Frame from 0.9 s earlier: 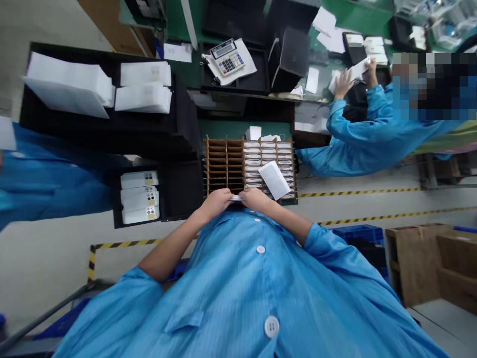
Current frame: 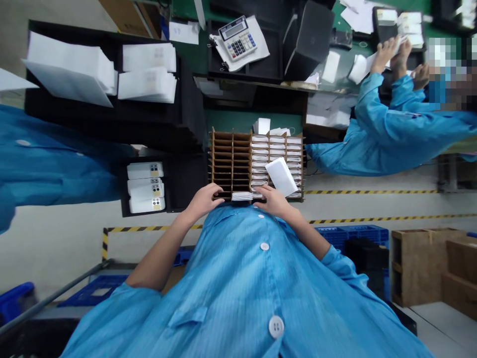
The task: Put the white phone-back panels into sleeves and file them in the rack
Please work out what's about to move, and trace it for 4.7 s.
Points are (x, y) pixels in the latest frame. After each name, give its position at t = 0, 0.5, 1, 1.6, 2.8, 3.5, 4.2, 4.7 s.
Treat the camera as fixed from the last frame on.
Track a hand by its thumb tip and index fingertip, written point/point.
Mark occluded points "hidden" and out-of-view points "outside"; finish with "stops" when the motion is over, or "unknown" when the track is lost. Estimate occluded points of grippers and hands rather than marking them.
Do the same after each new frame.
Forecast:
left hand: (225, 199)/(225, 195) (233, 202)/(236, 190) (232, 202)/(233, 201) (237, 198)/(238, 201) (238, 192)/(237, 195) (266, 200)/(263, 199) (286, 177)/(268, 164) (281, 175)/(268, 157)
right hand: (255, 205)/(252, 189) (248, 203)/(242, 192) (249, 202)/(246, 190) (247, 198)/(246, 199) (243, 195)/(243, 197) (308, 171)/(306, 169) (301, 167)/(302, 165) (286, 171)/(294, 168)

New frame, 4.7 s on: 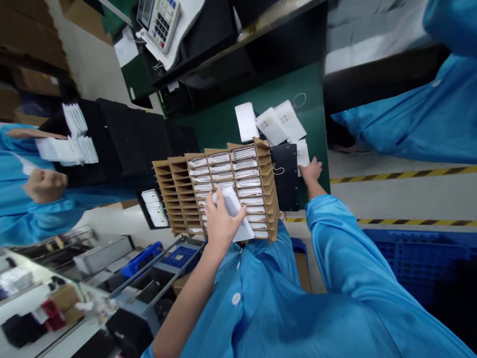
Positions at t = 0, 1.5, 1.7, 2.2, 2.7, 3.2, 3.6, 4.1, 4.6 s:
stack of white sleeved panels: (235, 212) (221, 225) (227, 215) (203, 222) (208, 230) (155, 305) (154, 317) (164, 303) (195, 250)
stack of white sleeved panels: (303, 154) (230, 232) (234, 217) (209, 223) (211, 225) (160, 312) (158, 333) (169, 334) (215, 325)
left hand: (242, 207)/(218, 186) (219, 238)/(222, 221) (225, 226)/(221, 212) (204, 259)/(198, 213) (219, 261)/(186, 204) (154, 330)/(181, 256) outside/(174, 289) (162, 357)/(183, 289) (194, 268)/(209, 243)
right hand: (299, 165)/(315, 157) (234, 231)/(238, 213) (238, 216)/(242, 196) (207, 242)/(210, 223) (201, 240)/(206, 219) (124, 336)/(140, 278) (119, 352)/(143, 279) (140, 339)/(168, 268) (203, 339)/(218, 262)

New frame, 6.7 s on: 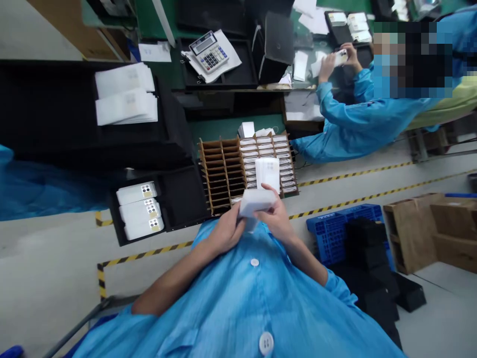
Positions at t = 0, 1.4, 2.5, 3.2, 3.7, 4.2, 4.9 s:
stack of white sleeved panels: (255, 205) (229, 199) (221, 204) (233, 200) (241, 197) stops
left hand: (244, 218)/(249, 201) (216, 205)/(221, 205) (214, 212)/(218, 210) (255, 177)/(251, 175) (240, 183)/(235, 179) (265, 177)/(262, 171) (278, 172)/(271, 164)
right hand: (253, 214)/(261, 187) (232, 204)/(228, 200) (227, 209)/(223, 205) unknown

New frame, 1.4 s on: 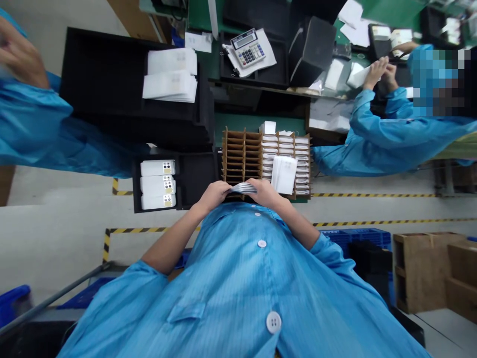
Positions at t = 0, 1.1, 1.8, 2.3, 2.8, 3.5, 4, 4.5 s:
stack of white sleeved panels: (284, 174) (284, 174) (284, 174) (283, 172) (283, 166) (292, 165) (291, 183) (290, 192)
stack of white sleeved panels: (242, 188) (234, 191) (246, 190) (253, 189) stops
left hand: (230, 191)/(234, 192) (228, 196)/(231, 195) (271, 172)/(267, 170) (256, 175)/(251, 171) (281, 174)/(278, 168) (295, 170)/(290, 162) unknown

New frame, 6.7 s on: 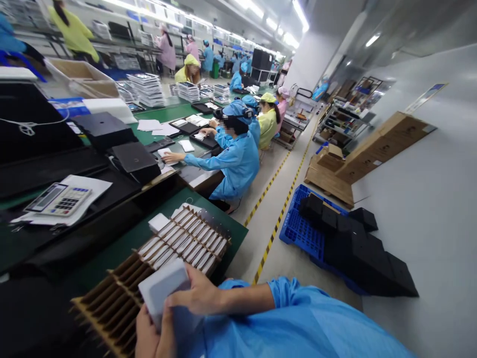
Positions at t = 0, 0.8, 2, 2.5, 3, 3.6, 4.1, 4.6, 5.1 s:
stack of white sleeved panels: (168, 295) hidden (160, 342) (165, 343) (155, 305) (135, 335) (168, 297) (172, 305) (176, 314)

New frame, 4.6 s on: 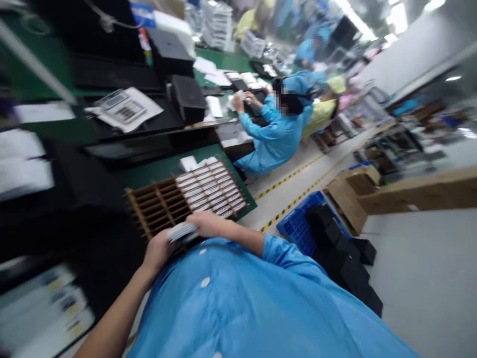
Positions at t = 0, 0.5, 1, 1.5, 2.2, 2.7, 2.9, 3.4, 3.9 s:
stack of white sleeved panels: hidden hidden hidden hidden hidden (219, 167) (219, 167) (216, 170) (226, 158)

